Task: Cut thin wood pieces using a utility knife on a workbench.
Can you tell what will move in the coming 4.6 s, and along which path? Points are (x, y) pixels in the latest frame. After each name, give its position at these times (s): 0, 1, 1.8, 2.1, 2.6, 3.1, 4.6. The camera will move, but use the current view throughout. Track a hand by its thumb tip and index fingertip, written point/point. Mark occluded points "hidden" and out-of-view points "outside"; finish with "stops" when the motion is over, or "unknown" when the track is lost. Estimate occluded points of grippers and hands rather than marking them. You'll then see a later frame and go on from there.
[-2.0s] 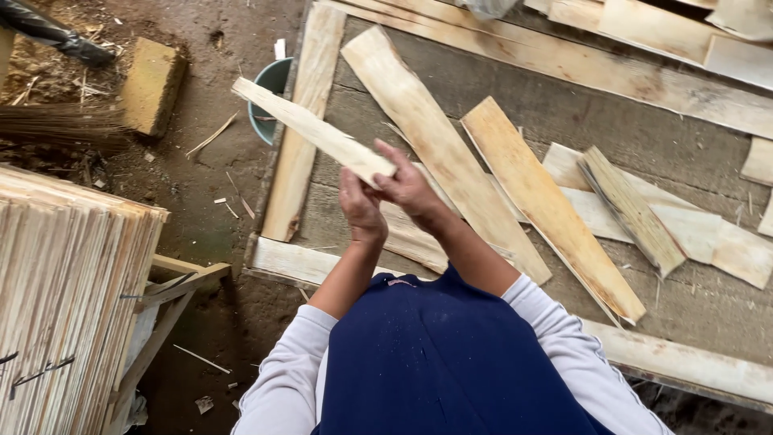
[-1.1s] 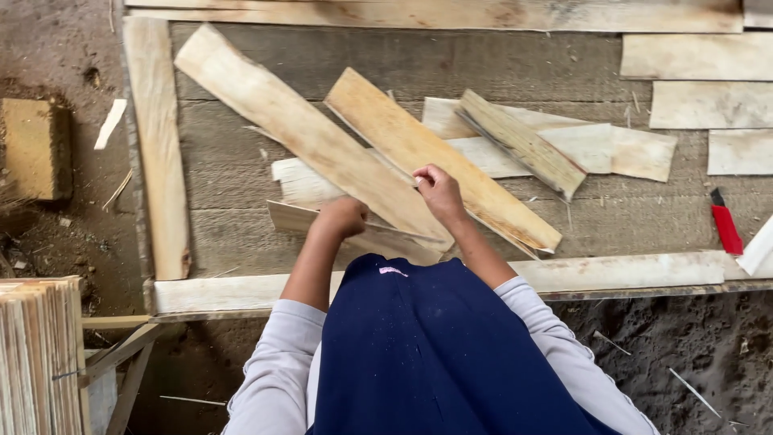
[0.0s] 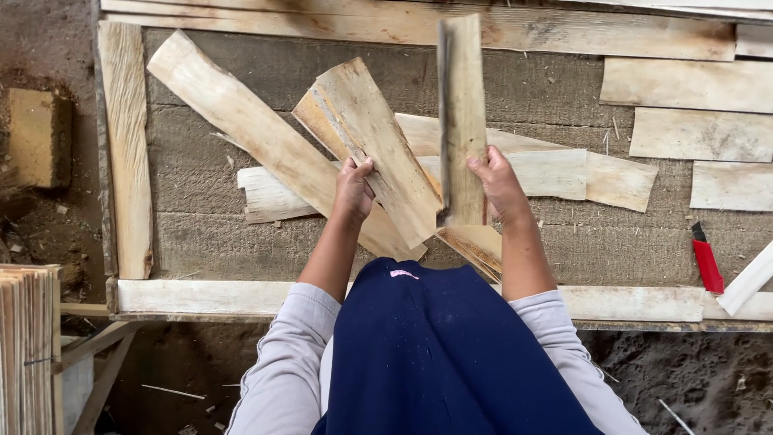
short wide tan veneer piece: (374, 147) (66, 87) hidden hidden hidden hidden hidden
short dark-edged veneer piece: (463, 121) (227, 107) hidden hidden hidden hidden hidden
long tan veneer strip: (280, 145) (280, 145) (282, 138) (258, 119) (243, 121) (238, 102) hidden
orange-brown veneer strip: (430, 199) (430, 199) (430, 199) (430, 199) (430, 199) (430, 199) (307, 114)
left hand: (366, 162)/(364, 154) (218, 124)/(213, 110) (275, 168)/(259, 161) (267, 160)/(266, 152) (255, 157)/(245, 143) (227, 151)/(236, 139) (335, 181)/(342, 173)
right hand: (468, 158)/(469, 149) (259, 182)/(265, 153) (313, 187)/(324, 150) (296, 168)/(295, 151) (326, 203)/(324, 184) (277, 209)/(275, 181) (320, 147)/(327, 119)

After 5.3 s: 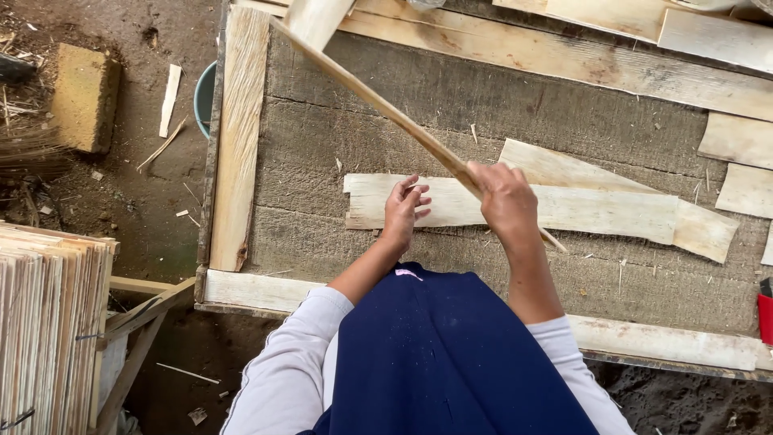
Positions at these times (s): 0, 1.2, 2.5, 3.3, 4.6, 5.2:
orange-brown veneer strip: (417, 133) (371, 36) hidden hidden hidden hidden
long whitish veneer strip: (512, 207) (512, 207) (517, 199) (517, 227) (492, 204) (404, 121)
left hand: (418, 188)/(416, 177) (344, 123)/(359, 104) (445, 213)/(458, 171) (494, 251)/(496, 223) (481, 207)/(496, 199) (407, 140)/(411, 115)
right hand: (481, 189)/(471, 181) (390, 150)/(394, 140) (485, 223)/(485, 213) (528, 254)/(535, 225) (558, 224)/(558, 216) (525, 222)/(522, 225)

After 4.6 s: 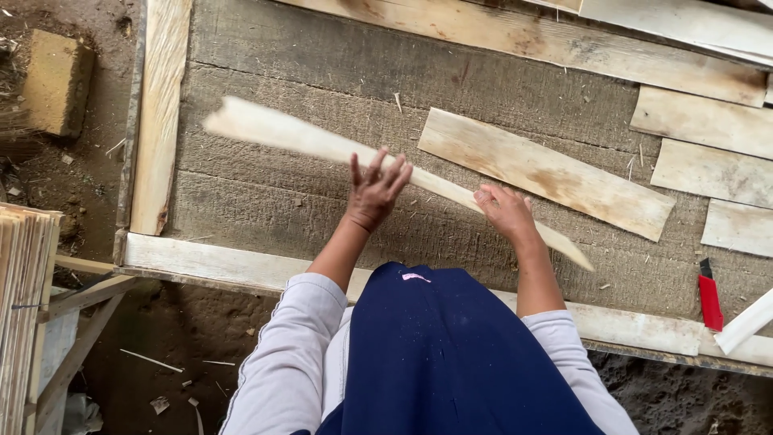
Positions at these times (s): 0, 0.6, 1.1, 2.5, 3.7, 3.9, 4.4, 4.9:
long whitish veneer strip: (405, 172) (326, 91) (270, 15) hidden hidden hidden hidden hidden
brown-stained veneer strip: (546, 173) (546, 173) (546, 173) (552, 173) (525, 200) (534, 208) stops
left hand: (398, 176)/(410, 167) (297, 95)/(294, 65) (274, 104)/(268, 81) (419, 204)/(424, 198) (465, 209)/(475, 217) (478, 215)/(489, 232) (605, 271)/(600, 271) (676, 310)/(665, 308)
right hand: (473, 193)/(481, 189) (442, 193)/(442, 197) (315, 169)/(318, 143) (491, 161)/(508, 134) (492, 255)/(493, 240) (499, 260)/(501, 246) (620, 275)/(623, 265) (687, 295)/(707, 287)

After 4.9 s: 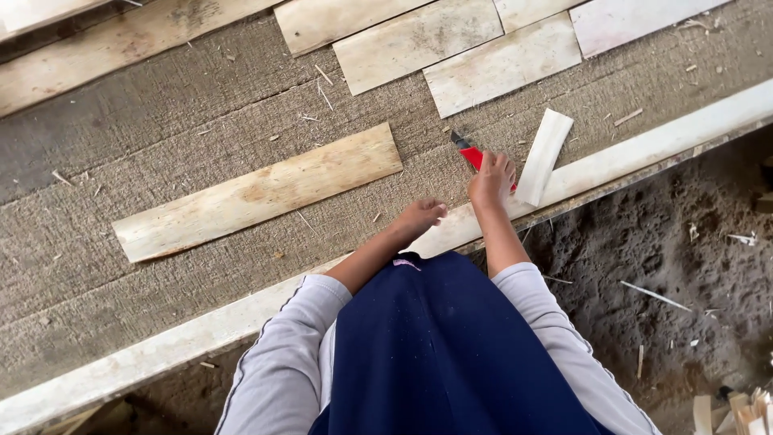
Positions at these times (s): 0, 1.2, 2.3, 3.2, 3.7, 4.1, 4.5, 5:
red utility knife: (481, 162) (486, 148) (244, 227) (294, 208) (275, 197) (252, 194) (253, 211) (270, 247)
small wooden straightedge slat: (543, 157) (466, 122) (245, 200) (251, 207) stops
left hand: (445, 207)/(446, 207) (430, 191)/(433, 184) (230, 233)/(220, 192) (262, 230)/(246, 192) stops
right hand: (477, 176)/(485, 158) (482, 158)/(492, 145) (245, 234)/(267, 201) (289, 218)/(295, 209) (277, 203)/(287, 201) (247, 202)/(267, 196) (247, 219)/(268, 213) (265, 259)/(286, 254)

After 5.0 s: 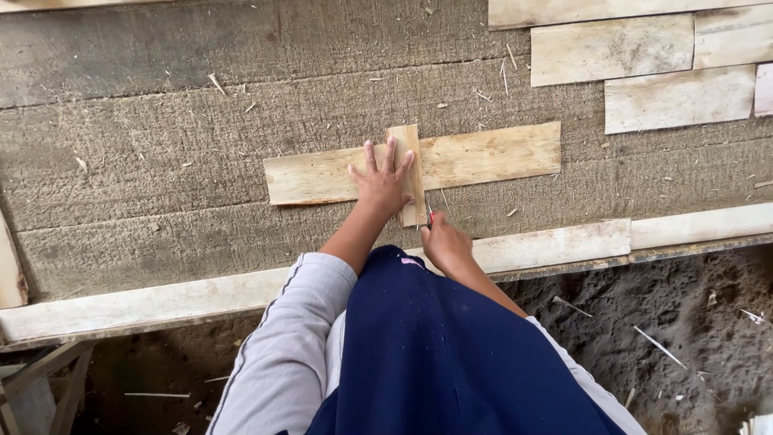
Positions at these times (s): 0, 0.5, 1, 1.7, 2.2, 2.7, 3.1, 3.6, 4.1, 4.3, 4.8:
brown-stained veneer strip: (413, 163) (413, 163) (413, 163) (413, 163) (413, 163) (413, 163) (413, 163) (413, 163) (413, 163) (413, 163) (335, 175)
short yellowish veneer offcut: hidden hidden hidden hidden hidden hidden hidden (492, 154) (495, 156) (512, 153) (498, 165)
red utility knife: (431, 220) (425, 159) (426, 192) (427, 161) (428, 175) (430, 208) (433, 195) (449, 155) (449, 131) (443, 132) (421, 181)
left hand: (411, 199)/(409, 155) (409, 199)/(408, 156) (409, 199)/(410, 156) (409, 201)/(409, 157) (410, 200)/(410, 155) (409, 200)/(409, 156) (410, 202)/(409, 157) (407, 198)/(409, 156) (405, 198)/(407, 155) (406, 198)/(406, 154) (371, 179)/(375, 144)
right hand: (419, 229)/(433, 230) (412, 167)/(429, 166) (412, 198)/(430, 195) (416, 166)/(430, 167) (417, 183)/(429, 182) (421, 220)/(433, 218) (421, 200)/(434, 201) (454, 168)/(455, 139) (451, 142)/(455, 130) (445, 142)/(451, 133) (408, 195)/(426, 181)

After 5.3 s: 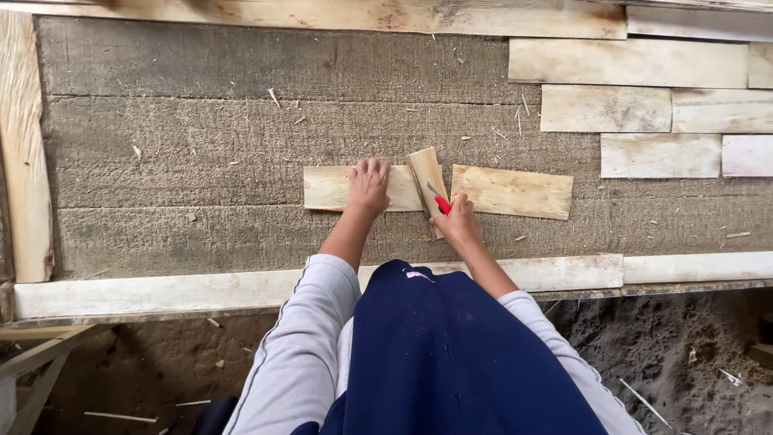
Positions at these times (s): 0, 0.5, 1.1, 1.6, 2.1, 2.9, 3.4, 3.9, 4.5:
brown-stained veneer strip: (366, 188) (370, 206) (379, 227) (396, 198) (383, 181) (382, 191) stops
red utility knife: (442, 204) (462, 208) (465, 204) (483, 203) (449, 203) (423, 214) (427, 217) (434, 219) (431, 196)
small wooden straightedge slat: (430, 192) (449, 190) (455, 178) (475, 177) (431, 184) (409, 199) stops
left hand: (388, 203)/(386, 169) (382, 195)/(385, 177) (398, 224)/(399, 204) (407, 189)/(406, 184) (356, 197)/(367, 211) (371, 216)/(371, 172) (401, 221)/(401, 182) (403, 225)/(409, 182) (402, 222)/(411, 183)
right hand: (433, 223)/(453, 208) (441, 219)/(457, 212) (445, 209)/(461, 209) (464, 203)/(478, 203) (434, 204)/(442, 199) (417, 219)/(423, 196) (417, 225)/(422, 206) (415, 227)/(421, 222) (419, 198)/(432, 201)

